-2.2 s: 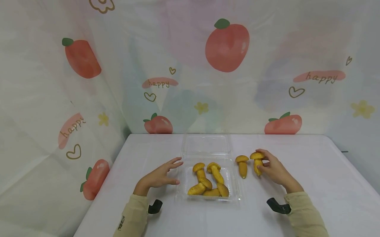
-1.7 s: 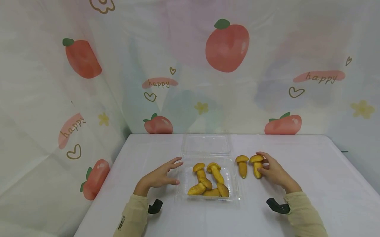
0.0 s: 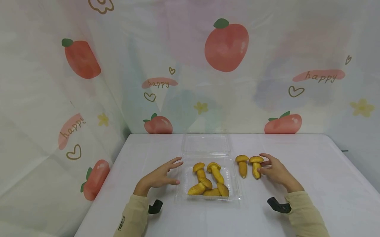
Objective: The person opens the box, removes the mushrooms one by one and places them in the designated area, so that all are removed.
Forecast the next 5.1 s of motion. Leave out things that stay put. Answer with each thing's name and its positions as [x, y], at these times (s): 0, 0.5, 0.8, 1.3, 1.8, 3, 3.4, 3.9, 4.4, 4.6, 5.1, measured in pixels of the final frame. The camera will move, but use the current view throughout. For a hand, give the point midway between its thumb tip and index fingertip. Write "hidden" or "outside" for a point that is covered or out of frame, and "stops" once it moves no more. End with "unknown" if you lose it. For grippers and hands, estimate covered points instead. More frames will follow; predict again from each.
right hand: [265, 162] [268, 156] [264, 154] [255, 153] [244, 155] [221, 169] [217, 173] [216, 175] [217, 175] [217, 175] [219, 173]

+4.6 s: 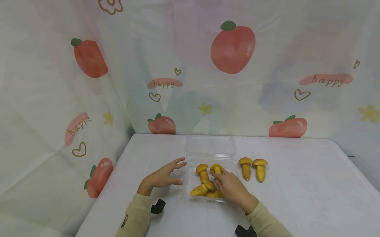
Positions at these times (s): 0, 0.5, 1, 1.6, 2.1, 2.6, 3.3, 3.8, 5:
yellow toy mushroom: [218, 173] [220, 170] [224, 163] [230, 159] [234, 157] [240, 156] [250, 153] [258, 151] [273, 156]
right hand: [220, 177] [222, 174] [230, 166] [236, 158] [239, 157] [245, 154] [256, 151] [263, 150] [279, 152]

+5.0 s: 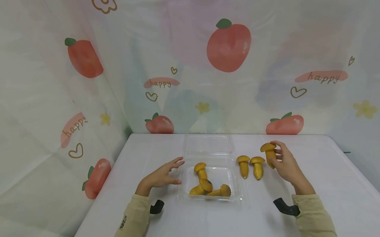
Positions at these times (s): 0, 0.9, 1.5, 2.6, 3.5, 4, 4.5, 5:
yellow toy mushroom: [270, 153] [275, 161] [274, 168] stops
right hand: [276, 150] [282, 156] [282, 161] [281, 161] [282, 151] [268, 150] [253, 154] [240, 158]

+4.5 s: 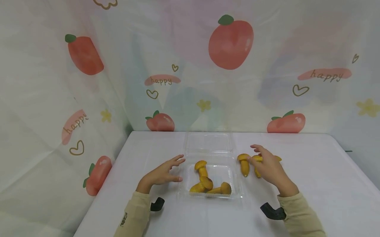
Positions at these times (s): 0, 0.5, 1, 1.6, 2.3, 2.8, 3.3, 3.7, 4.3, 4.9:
yellow toy mushroom: [202, 186] [202, 186] [202, 186] [202, 186] [202, 185] [208, 175] [213, 172] [221, 169] [232, 170] [246, 162]
right hand: [254, 152] [241, 156] [226, 165] [215, 175] [212, 180] [217, 170] [220, 165] [224, 164] [234, 164] [251, 157]

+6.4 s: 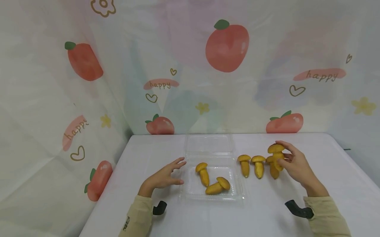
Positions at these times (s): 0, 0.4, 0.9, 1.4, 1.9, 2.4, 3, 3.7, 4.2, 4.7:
yellow toy mushroom: [277, 156] [281, 156] [286, 157] [291, 159] [292, 165] stops
right hand: [282, 149] [287, 149] [291, 151] [298, 153] [299, 158] [297, 159] [299, 157] [301, 152] [289, 149] [273, 150]

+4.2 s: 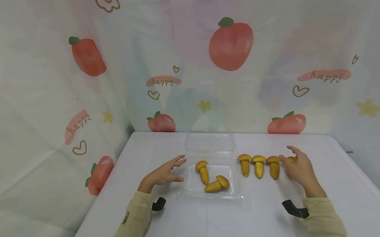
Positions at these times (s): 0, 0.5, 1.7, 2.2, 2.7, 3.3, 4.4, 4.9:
right hand: [291, 150] [274, 151] [245, 161] [236, 165] [231, 169] [227, 174] [227, 180] [228, 173]

